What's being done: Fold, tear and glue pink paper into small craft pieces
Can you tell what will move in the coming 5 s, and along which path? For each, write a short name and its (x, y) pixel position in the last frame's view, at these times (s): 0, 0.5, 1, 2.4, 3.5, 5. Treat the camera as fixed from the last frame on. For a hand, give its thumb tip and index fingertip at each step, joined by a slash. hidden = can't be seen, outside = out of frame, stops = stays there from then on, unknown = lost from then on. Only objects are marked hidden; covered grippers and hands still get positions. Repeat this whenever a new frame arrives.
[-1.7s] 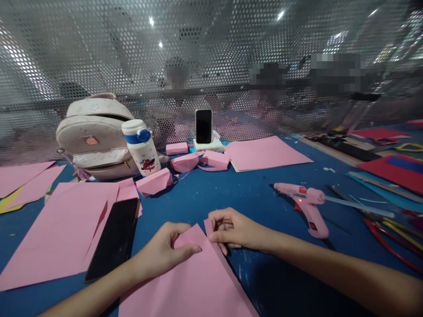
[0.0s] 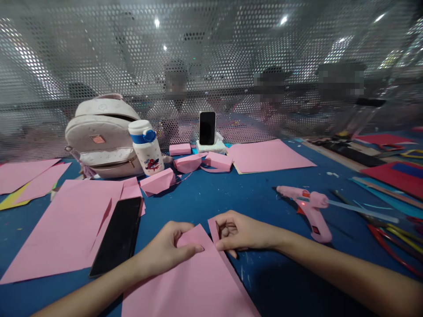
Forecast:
right hand: (213, 252)/(212, 246) (218, 260)/(216, 249) (218, 259)/(217, 249) (225, 271)/(220, 255) (230, 277)/(220, 260) (235, 283)/(228, 263)

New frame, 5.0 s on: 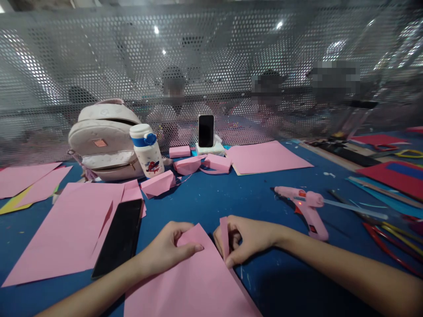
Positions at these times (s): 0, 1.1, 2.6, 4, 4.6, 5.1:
left hand: (204, 245)/(200, 250) (204, 244)/(200, 250) (205, 244)/(201, 250) (204, 245)/(202, 249) (204, 244)/(201, 250) (194, 225)/(192, 229)
right hand: (234, 280)/(227, 262) (236, 284)/(226, 266) (241, 292)/(228, 272) (244, 294)/(231, 273) (245, 295)/(232, 275) (228, 274)/(229, 263)

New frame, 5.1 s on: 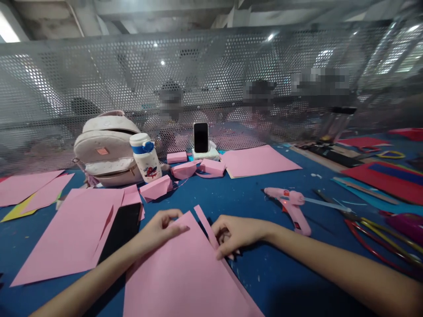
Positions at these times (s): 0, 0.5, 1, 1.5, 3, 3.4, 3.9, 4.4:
pink paper sheet with partly torn edge strip: (185, 275) (182, 216) (180, 217) (181, 222) (180, 225) (180, 225) (179, 224) (176, 225)
left hand: (188, 224)/(186, 228) (150, 187)/(158, 184) (163, 196)/(154, 181) (165, 199)/(162, 200) (167, 199)/(164, 202) (168, 199)/(164, 202) (166, 199)/(162, 203) (163, 199)/(161, 201)
right hand: (216, 265)/(220, 257) (209, 203)/(216, 206) (207, 206)/(214, 206) (206, 207)/(214, 207) (208, 207)/(215, 205) (209, 206)/(215, 206) (209, 205)/(214, 206) (207, 208)/(211, 209)

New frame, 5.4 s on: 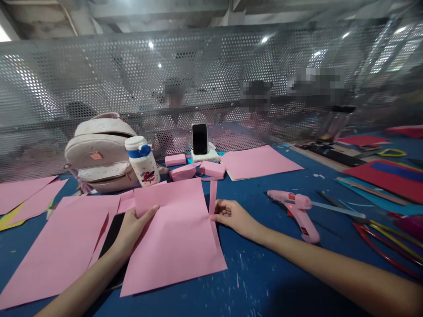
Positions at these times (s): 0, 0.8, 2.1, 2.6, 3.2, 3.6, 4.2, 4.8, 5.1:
pink paper sheet with partly torn edge strip: (174, 232) (174, 233) (179, 229) outside outside outside outside stops
left hand: (162, 208)/(157, 211) (162, 207)/(153, 214) (113, 244)/(142, 203) (155, 224)/(165, 213) (203, 254)/(188, 260) (205, 263)/(200, 271) (200, 254)/(197, 259) (201, 251)/(198, 257) (203, 253)/(198, 256)
right hand: (206, 219)/(213, 215) (207, 220)/(213, 215) (213, 209)/(215, 212) (209, 247)/(199, 229) (204, 242)/(207, 241) (201, 270)/(207, 272) (198, 261)/(202, 264) (202, 258)/(202, 264) (203, 258)/(203, 263)

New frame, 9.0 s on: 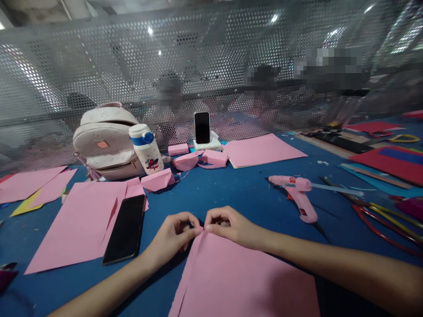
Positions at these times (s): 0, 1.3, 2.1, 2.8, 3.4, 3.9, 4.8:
pink paper sheet with partly torn edge strip: (242, 286) (233, 282) (225, 269) (222, 263) (221, 264) (221, 265) (238, 249)
left hand: (205, 226)/(199, 231) (203, 225)/(196, 229) (201, 227)/(195, 233) (201, 226)/(193, 232) (200, 226)/(193, 232) (198, 226)/(192, 232) (197, 217)/(186, 224)
right hand: (203, 228)/(210, 234) (204, 230)/(215, 234) (204, 226)/(215, 232) (203, 227)/(215, 231) (204, 222)/(215, 229) (203, 220)/(215, 229) (210, 222)/(196, 213)

